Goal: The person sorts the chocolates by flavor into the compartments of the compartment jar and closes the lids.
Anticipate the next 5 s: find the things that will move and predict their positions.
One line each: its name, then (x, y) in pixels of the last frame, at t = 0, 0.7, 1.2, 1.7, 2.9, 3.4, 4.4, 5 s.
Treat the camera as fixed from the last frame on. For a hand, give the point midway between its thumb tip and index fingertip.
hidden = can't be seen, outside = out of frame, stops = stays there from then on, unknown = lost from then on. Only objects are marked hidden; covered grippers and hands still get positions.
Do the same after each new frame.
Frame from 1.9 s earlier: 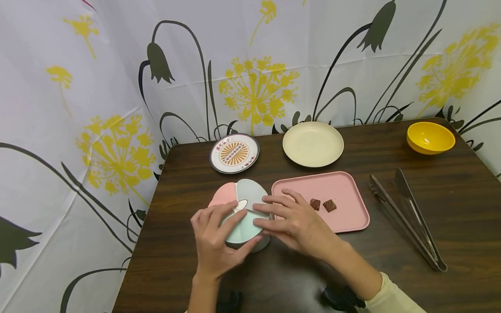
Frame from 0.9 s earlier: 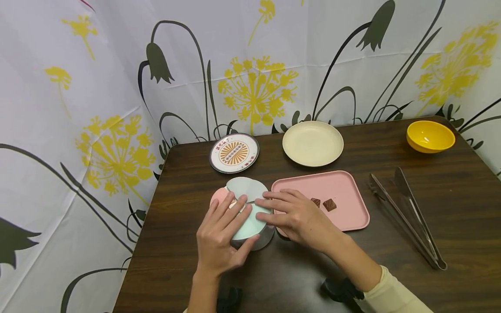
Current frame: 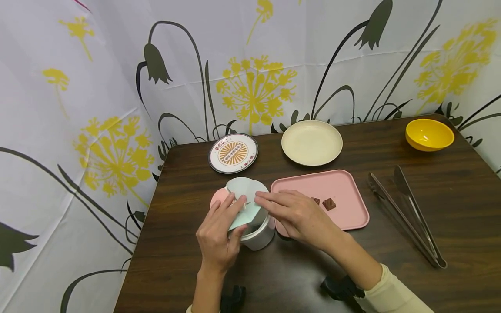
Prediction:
metal tongs: (409, 217) (409, 217) (409, 217) (406, 208) (399, 198) (339, 212) (326, 215) (329, 207)
square brown chocolate: hidden hidden (298, 206) (298, 206) (298, 206) (298, 206) (300, 203) (298, 189)
right hand: (255, 206) (263, 207) (346, 186) (394, 198) (383, 195) (325, 209) (311, 214) (316, 208)

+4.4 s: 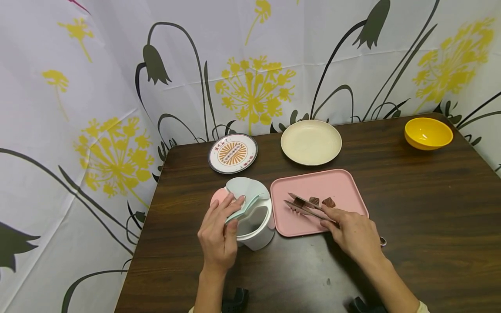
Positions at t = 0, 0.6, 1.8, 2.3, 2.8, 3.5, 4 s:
metal tongs: (325, 215) (327, 207) (298, 227) (314, 220) (343, 210) (338, 209) (337, 208)
square brown chocolate: (299, 203) (297, 188) (254, 224) hidden hidden hidden hidden
right hand: (310, 213) (315, 207) (288, 227) (308, 219) (332, 209) (327, 208) (327, 207)

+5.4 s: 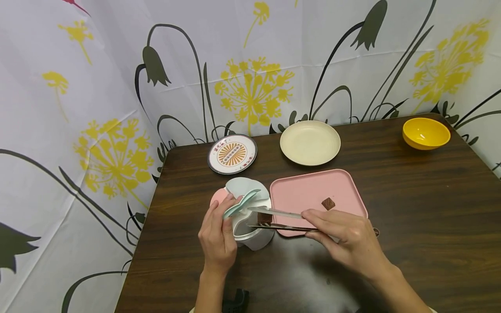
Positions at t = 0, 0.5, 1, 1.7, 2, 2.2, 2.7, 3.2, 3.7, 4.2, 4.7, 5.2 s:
metal tongs: (299, 223) (287, 224) (288, 225) (303, 218) (309, 217) (310, 216) (355, 208) (358, 213) (358, 213) (357, 210) (351, 204) (312, 217)
square brown chocolate: (265, 218) (254, 222) (255, 222) (257, 214) hidden hidden hidden hidden hidden hidden hidden hidden
square brown chocolate: (328, 203) (328, 203) (328, 203) (328, 203) (328, 203) (328, 203) (328, 203) (328, 203) (329, 200) (326, 197) (311, 188) (269, 210)
right hand: (296, 224) (283, 226) (284, 226) (297, 219) (303, 217) (306, 216) (341, 208) (347, 212) (347, 213) (348, 211) (340, 206) (309, 218)

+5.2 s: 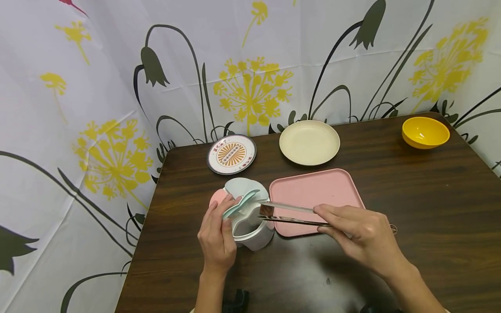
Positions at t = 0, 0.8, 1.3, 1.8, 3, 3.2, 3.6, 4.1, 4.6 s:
metal tongs: (312, 217) (297, 223) (343, 212) (411, 208) (419, 215) (418, 214) (424, 223) stops
left hand: (222, 208) (222, 207) (222, 208) (223, 208) (225, 212) (225, 213) (224, 215) (228, 218) (230, 219)
right hand: (308, 218) (293, 224) (330, 211) (397, 206) (409, 209) (408, 206) (358, 197) (276, 215) (252, 228)

